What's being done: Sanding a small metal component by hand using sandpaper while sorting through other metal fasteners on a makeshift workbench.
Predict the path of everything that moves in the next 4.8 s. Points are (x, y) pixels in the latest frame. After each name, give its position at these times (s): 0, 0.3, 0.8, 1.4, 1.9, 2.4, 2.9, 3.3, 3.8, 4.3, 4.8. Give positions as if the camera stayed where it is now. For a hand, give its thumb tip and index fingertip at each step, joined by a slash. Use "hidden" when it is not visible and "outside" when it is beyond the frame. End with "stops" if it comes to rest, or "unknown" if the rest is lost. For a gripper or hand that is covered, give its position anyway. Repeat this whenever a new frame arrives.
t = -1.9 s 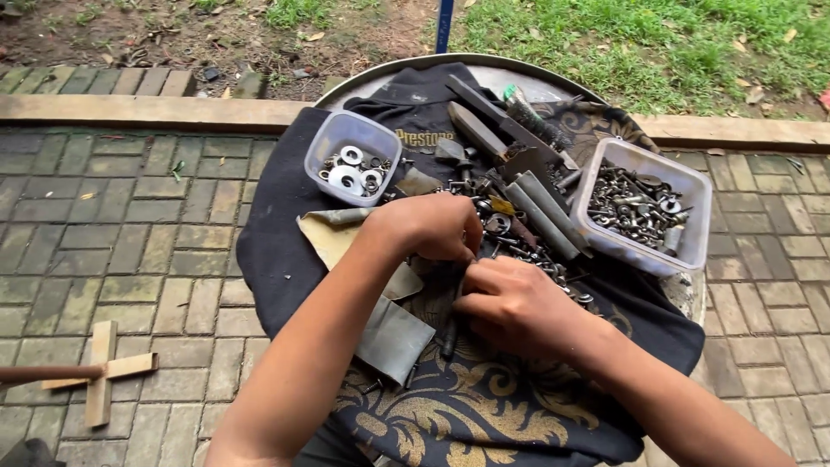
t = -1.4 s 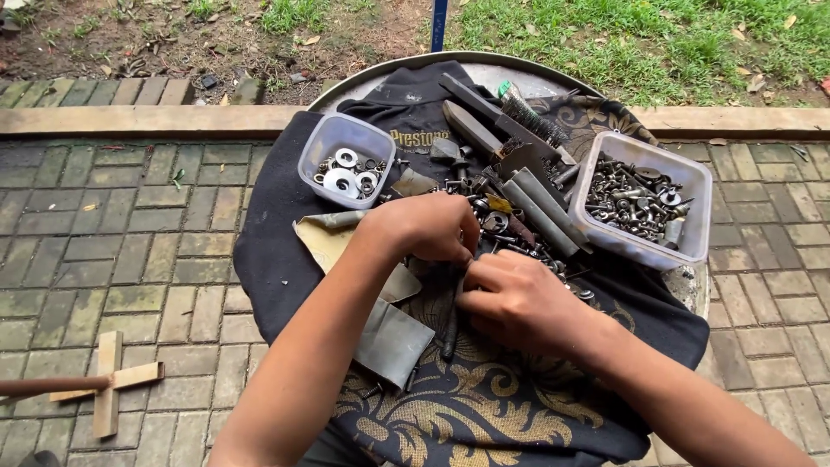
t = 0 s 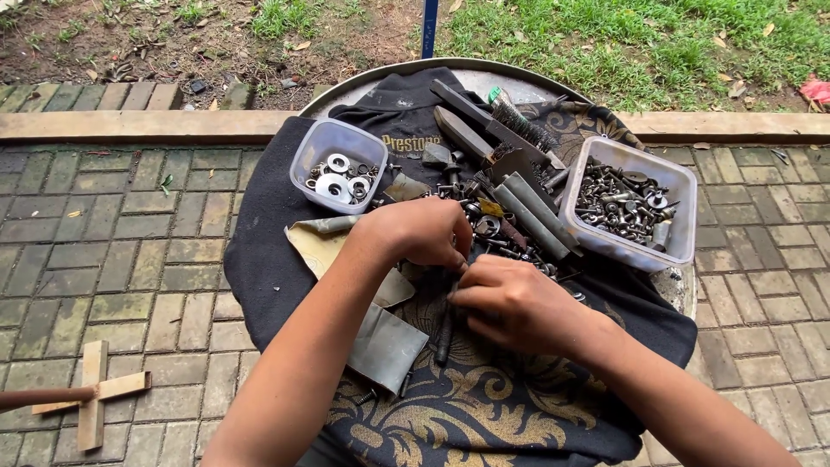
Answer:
right hand: (464, 314)/(454, 307) (461, 293)/(454, 293) (460, 291)/(457, 288) (455, 300)/(456, 296) (453, 302)/(461, 300) (449, 307)/(456, 306) (454, 295)/(463, 296) (453, 306)/(460, 307) (452, 302)/(461, 301) (456, 301)/(465, 300) (446, 316)/(460, 314)

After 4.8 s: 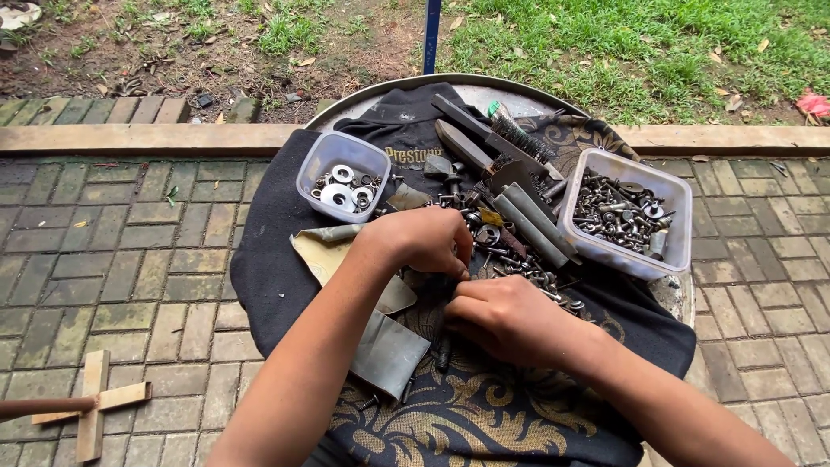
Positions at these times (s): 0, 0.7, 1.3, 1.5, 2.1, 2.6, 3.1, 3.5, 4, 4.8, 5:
right hand: (447, 323)/(460, 321) (450, 318)/(460, 318) (455, 304)/(462, 306) (451, 314)/(459, 315) (448, 318)/(457, 319) (453, 301)/(462, 303) (450, 310)/(461, 312) (445, 317)/(458, 316) (453, 307)/(464, 306) (455, 312)/(459, 305) (453, 319)/(452, 313)

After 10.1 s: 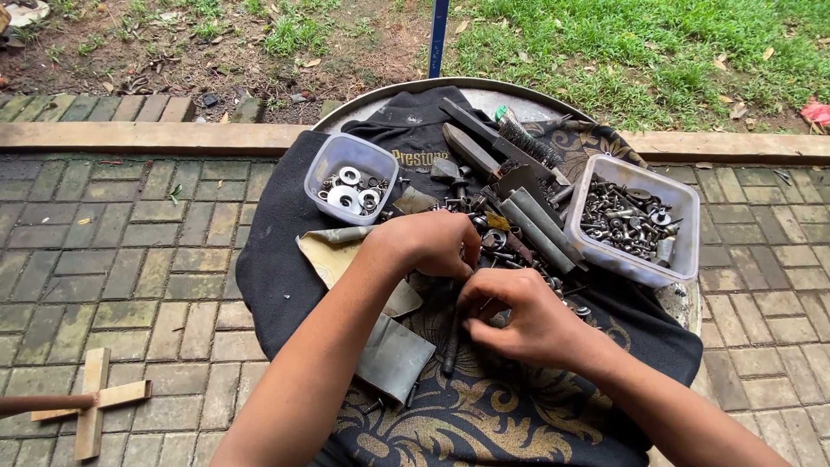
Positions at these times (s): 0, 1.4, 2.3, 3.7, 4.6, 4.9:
right hand: (463, 321)/(460, 314) (474, 340)/(463, 325) (475, 340)/(463, 330) (466, 346)/(457, 337) (469, 336)/(462, 327) (467, 323)/(461, 317)

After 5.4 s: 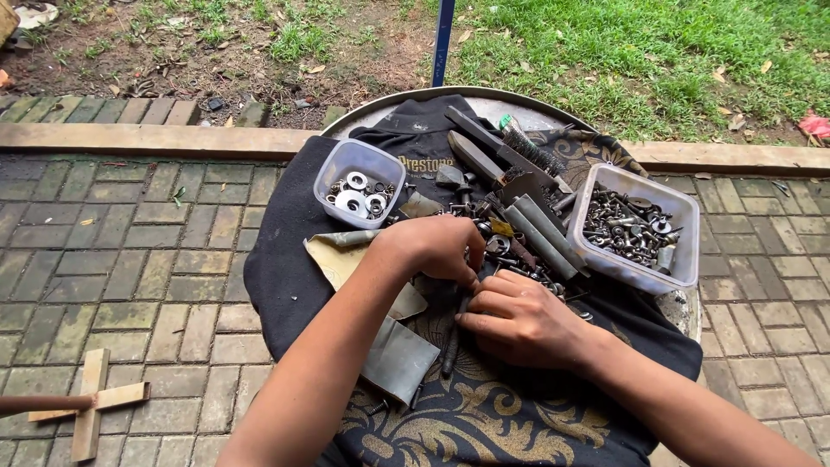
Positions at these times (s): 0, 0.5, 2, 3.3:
thin dark grey rod: (454, 336) (454, 331) (472, 328) (470, 326)
right hand: (470, 327)/(461, 323) (470, 323)/(470, 321) (474, 306)/(471, 306) (473, 313)/(472, 308)

